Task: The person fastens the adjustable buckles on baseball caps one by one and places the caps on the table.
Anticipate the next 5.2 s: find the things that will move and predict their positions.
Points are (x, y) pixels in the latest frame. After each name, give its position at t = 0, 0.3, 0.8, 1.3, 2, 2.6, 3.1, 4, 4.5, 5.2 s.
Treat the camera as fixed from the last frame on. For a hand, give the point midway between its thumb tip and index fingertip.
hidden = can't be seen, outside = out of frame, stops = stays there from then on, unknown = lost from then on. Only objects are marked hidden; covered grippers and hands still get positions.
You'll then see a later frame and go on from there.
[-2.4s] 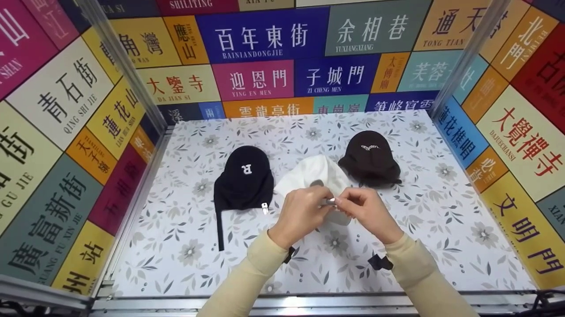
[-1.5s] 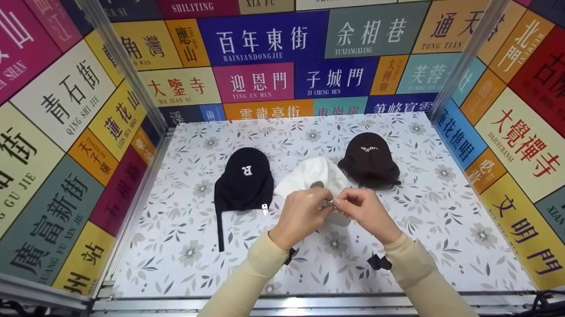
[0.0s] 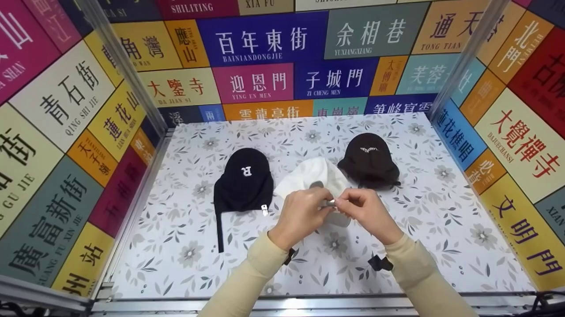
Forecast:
white baseball cap: (313, 185) (314, 185) (313, 184) (313, 184) (314, 181) (313, 178) (315, 181) (316, 190) (318, 197) (317, 198)
left hand: (337, 200) (338, 200) (337, 200) (337, 199) (335, 194) (333, 186) (330, 173) (325, 164) stops
right hand: (342, 201) (344, 201) (343, 200) (342, 200) (344, 195) (339, 185) (334, 172) (333, 162) (331, 165) (329, 166)

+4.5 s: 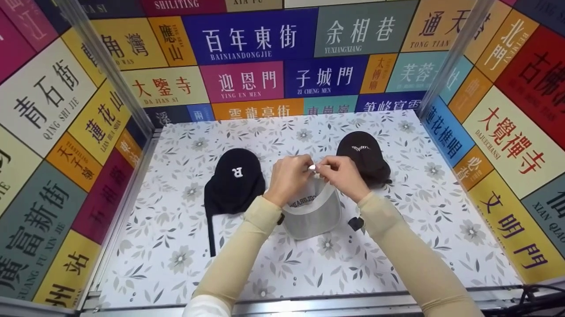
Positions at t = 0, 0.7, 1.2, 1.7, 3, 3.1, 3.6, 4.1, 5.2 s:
white baseball cap: (311, 198) (310, 199) (309, 200) (310, 200) (312, 209) stops

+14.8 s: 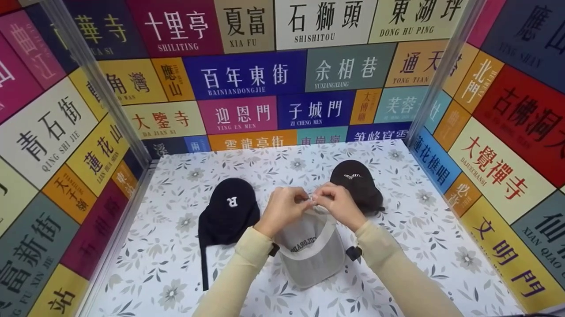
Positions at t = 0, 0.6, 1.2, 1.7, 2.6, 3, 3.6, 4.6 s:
white baseball cap: (310, 243) (310, 243) (311, 241) (308, 230) (308, 232) (309, 221) (300, 170) (290, 190)
left hand: (316, 198) (312, 198) (309, 195) (311, 190) (315, 196) (317, 196) (309, 192) (291, 199)
right hand: (319, 195) (317, 198) (317, 197) (319, 178) (312, 198) (313, 193) (310, 150) (299, 172)

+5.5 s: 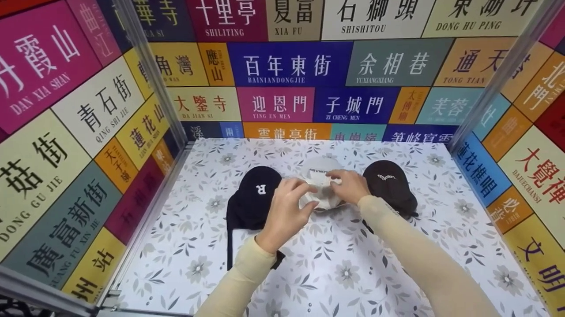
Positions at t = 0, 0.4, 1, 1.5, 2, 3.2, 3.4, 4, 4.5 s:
navy baseball cap with letter R: (253, 201) (253, 201) (253, 201) (253, 201) (262, 200) (263, 200) (265, 198) (272, 186) (284, 178)
left hand: (322, 194) (321, 192) (313, 189) (282, 173) (272, 200) (276, 207) (276, 197) (269, 169) (275, 157)
right hand: (333, 175) (344, 168) (360, 192) (363, 201) (362, 212) (364, 215) stops

